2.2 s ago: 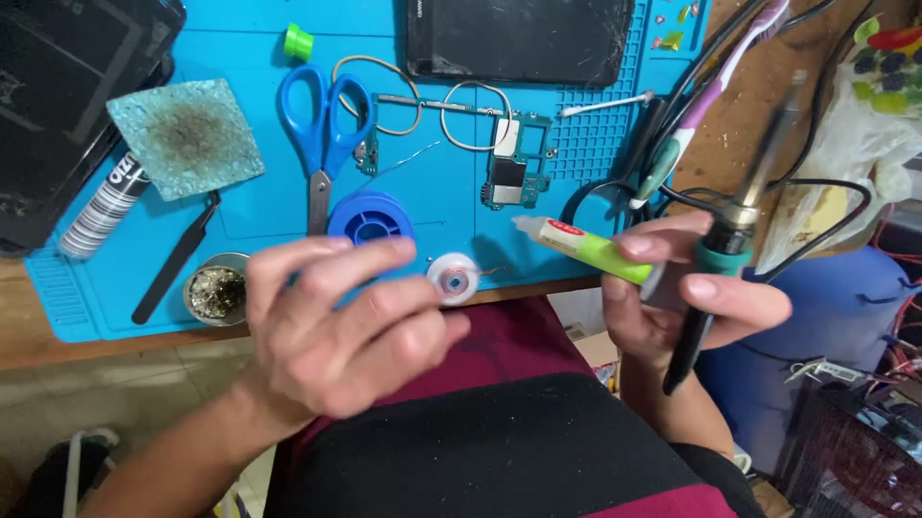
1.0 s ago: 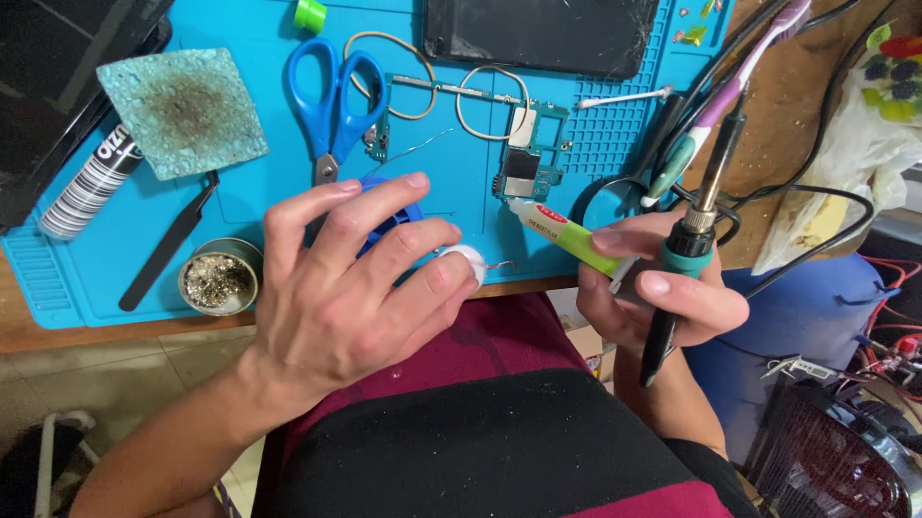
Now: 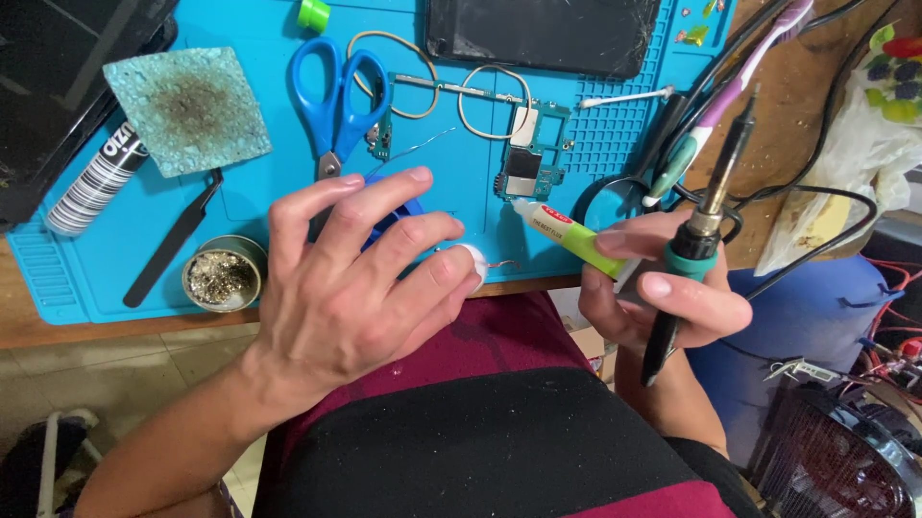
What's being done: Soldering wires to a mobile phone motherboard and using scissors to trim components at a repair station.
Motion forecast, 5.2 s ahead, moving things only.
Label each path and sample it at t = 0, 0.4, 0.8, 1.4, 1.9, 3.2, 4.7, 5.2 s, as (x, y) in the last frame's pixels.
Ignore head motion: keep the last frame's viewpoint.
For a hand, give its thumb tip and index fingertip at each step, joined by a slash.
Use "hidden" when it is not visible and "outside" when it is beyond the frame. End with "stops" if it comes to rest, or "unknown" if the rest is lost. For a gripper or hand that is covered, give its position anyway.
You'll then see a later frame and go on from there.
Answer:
soldering iron with green grip: (693, 253) (687, 251) (681, 252) (767, 307) (761, 370) (686, 242) (669, 230) (666, 243)
green flux syringe: (572, 237) (570, 236) (569, 237) (600, 301) (613, 367) (572, 234) (563, 232) (561, 233)
white desoldering wick spool: (462, 268) (461, 267) (462, 268) (480, 301) (480, 301) (457, 267) stops
left hand: (478, 251)/(459, 258) (478, 250)/(455, 262) (478, 250)/(457, 259) (590, 366)/(580, 275) (619, 408)/(586, 341) (478, 261)/(456, 272) (476, 254)/(452, 262) (475, 253)/(453, 261)
right hand: (593, 266)/(658, 285) (586, 265)/(649, 283) (584, 265)/(644, 282) (614, 333)/(723, 364) (566, 404)/(721, 448) (593, 257)/(657, 279) (577, 251)/(644, 258) (576, 253)/(638, 275)

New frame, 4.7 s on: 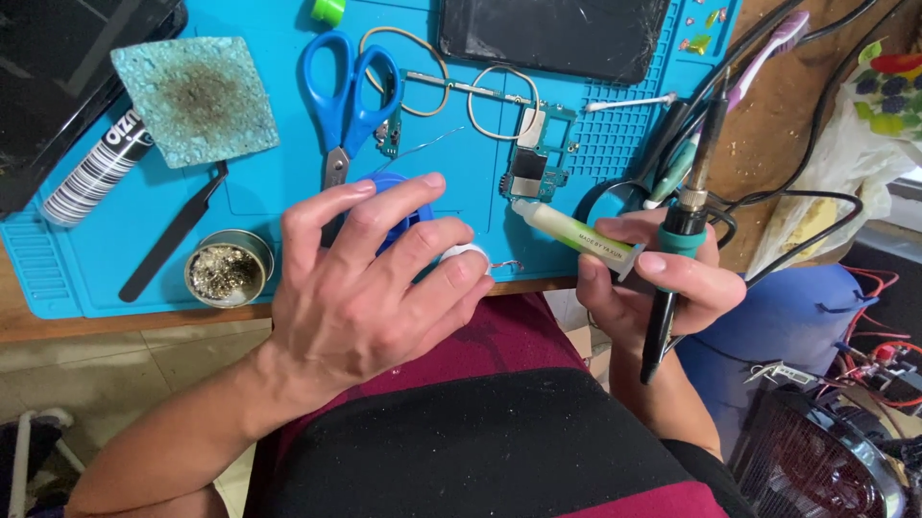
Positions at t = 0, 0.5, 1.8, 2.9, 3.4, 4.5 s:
soldering iron with green grip: (681, 236) (679, 249) (649, 274) (789, 371) (765, 315) (734, 301)
right hand: (589, 255)/(658, 263) (588, 256)/(652, 279) (589, 260)/(606, 293) (631, 397)/(754, 422) (650, 358)/(737, 366) (627, 352)/(717, 357)

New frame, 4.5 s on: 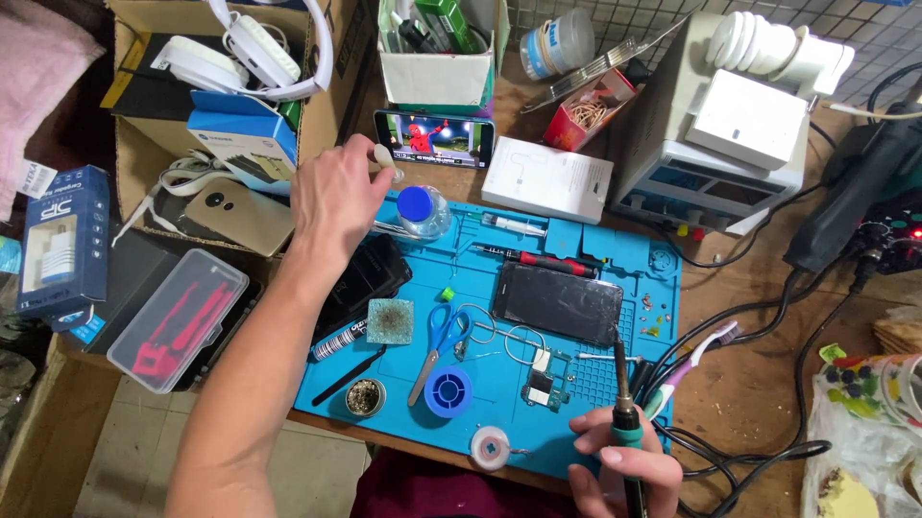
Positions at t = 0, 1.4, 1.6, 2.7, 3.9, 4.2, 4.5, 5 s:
soldering iron with green grip: (627, 427) (610, 465) (617, 453) (647, 437) (655, 434) (659, 433) (657, 436) (673, 467)
blue-handled scissors: (434, 351) (434, 351) (434, 351) (434, 351) (452, 325) (451, 318) (456, 311) (538, 401)
left hand: (392, 169)/(367, 161) (435, 381)/(418, 357) (472, 405)/(447, 362) (510, 442)/(515, 405) (456, 343)/(452, 276) (454, 336)/(460, 272) (446, 326)/(454, 282) (536, 407)/(533, 390)
right hand: (576, 466)/(610, 453) (601, 479)/(617, 451) (625, 486)/(629, 462) (639, 485)/(627, 452) (610, 446)/(613, 444) (615, 441)/(624, 444) (614, 439)/(620, 445) (595, 449)/(623, 475)

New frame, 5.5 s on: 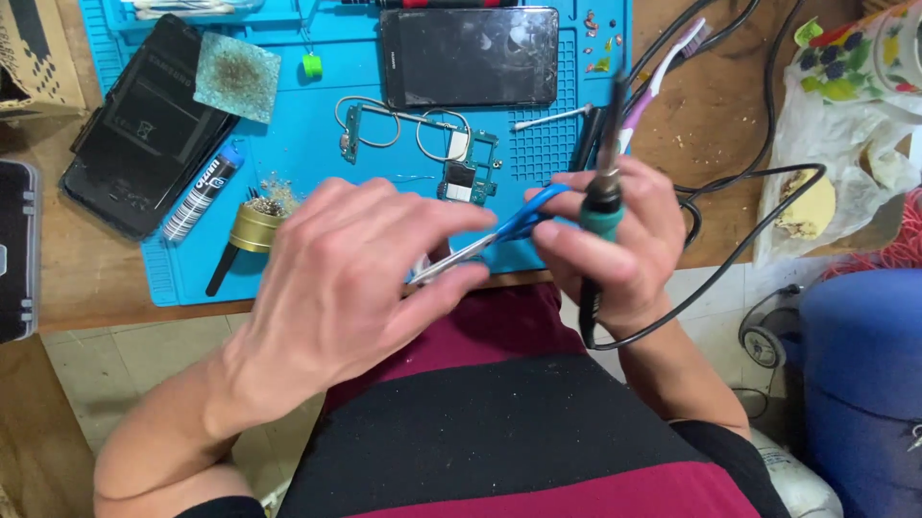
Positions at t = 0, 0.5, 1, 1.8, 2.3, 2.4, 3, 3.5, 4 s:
soldering iron with green grip: (601, 213) (668, 167) (626, 186) (592, 195) (588, 196) (610, 174) (600, 115) (635, 92) (624, 49)
blue-handled scissors: (493, 237) (565, 210) (538, 236) (518, 261) (527, 247) (533, 223) (529, 139) (557, 123) (533, 75)
white desoldering wick spool: (419, 269) (440, 275) (407, 263) (416, 251) (406, 246) (400, 244) (376, 236) (416, 283) (414, 277)
left hand: (489, 275)/(484, 219) (457, 272)/(457, 258) (424, 252)/(415, 218) (421, 244)/(417, 208) (413, 236)/(409, 202) (405, 233)/(401, 199) (400, 226)/(394, 214) (449, 268)/(452, 269) (460, 262)/(461, 254)
right hand: (544, 246)/(550, 232) (576, 242)/(623, 202) (553, 274)/(601, 221) (543, 297)/(578, 235) (545, 287)/(577, 243) (545, 251)/(581, 215) (547, 156)/(562, 114) (585, 130)/(594, 91) (564, 87)/(577, 46)

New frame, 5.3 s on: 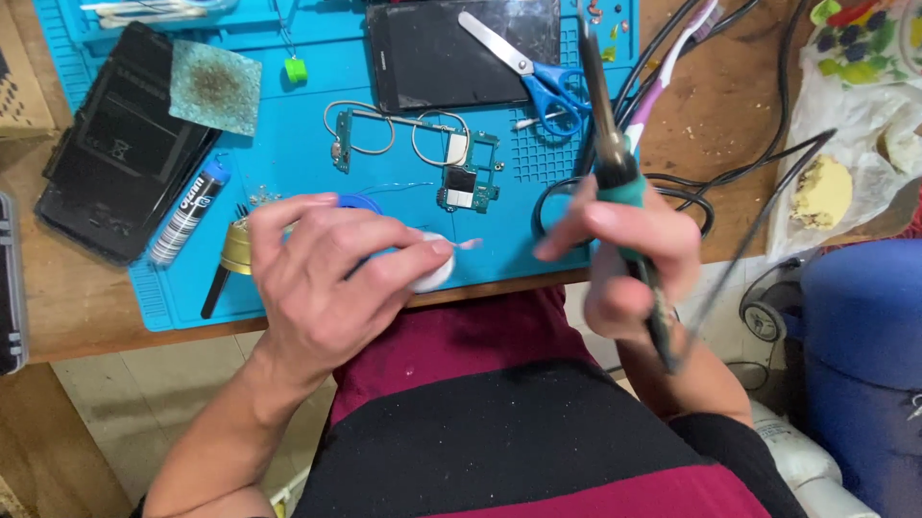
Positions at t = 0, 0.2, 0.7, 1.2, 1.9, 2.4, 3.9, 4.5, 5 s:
soldering iron with green grip: (621, 187) (586, 244) (534, 264) (525, 254) (520, 253) (516, 253) (514, 250) (513, 248) (522, 254)
white desoldering wick spool: (429, 263) (422, 248) (427, 211) stops
left hand: (444, 250)/(443, 247) (432, 222)/(434, 241) (420, 193)/(435, 203) (421, 194)/(436, 207) (421, 187)/(432, 208) (421, 188)/(430, 206) (430, 188)/(427, 205) (428, 186)/(430, 199) (427, 186)/(431, 196)
right hand: (625, 298)/(591, 218) (643, 306)/(621, 221) (534, 284)/(551, 265) (523, 271)/(540, 254) (518, 273)/(534, 258) (515, 270)/(530, 258) (512, 269)/(528, 257) (509, 265)/(526, 256) (520, 274)/(539, 260)

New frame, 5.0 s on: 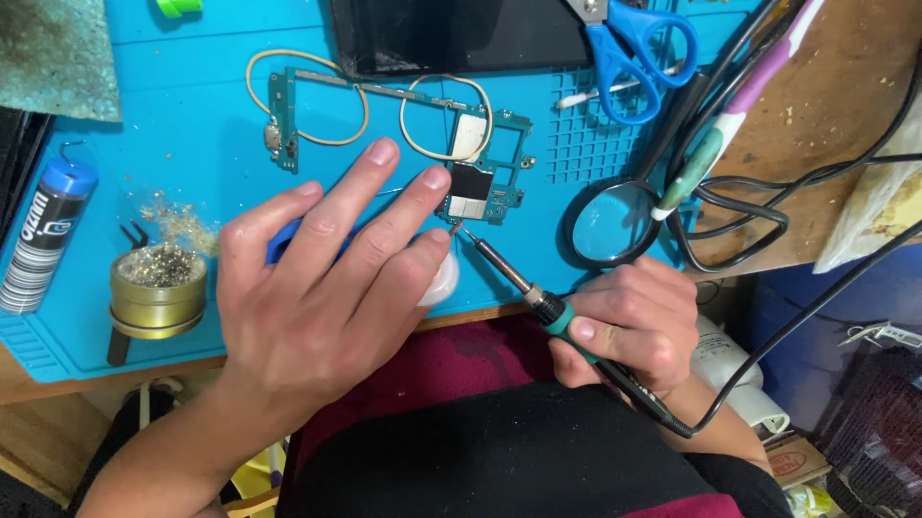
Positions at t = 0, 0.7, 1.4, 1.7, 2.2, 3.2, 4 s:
soldering iron with green grip: (559, 315) (549, 313) (546, 311) (545, 312) (545, 311) (551, 323) (567, 343)
white desoldering wick spool: (435, 276) (431, 279) (432, 280) (433, 281) (433, 280) (437, 290) (446, 302)
left hand: (432, 241)/(435, 246) (427, 235)/(429, 247) (439, 233)/(425, 256) (440, 237)/(425, 258) (441, 233)/(424, 260) (444, 254)/(446, 247) (440, 286)/(457, 271)
right hand: (555, 343)/(584, 331) (543, 342)/(573, 326) (541, 338)/(566, 326) (542, 341)/(566, 326) (540, 342)/(568, 327) (547, 348)/(573, 340) (555, 357)/(584, 357)

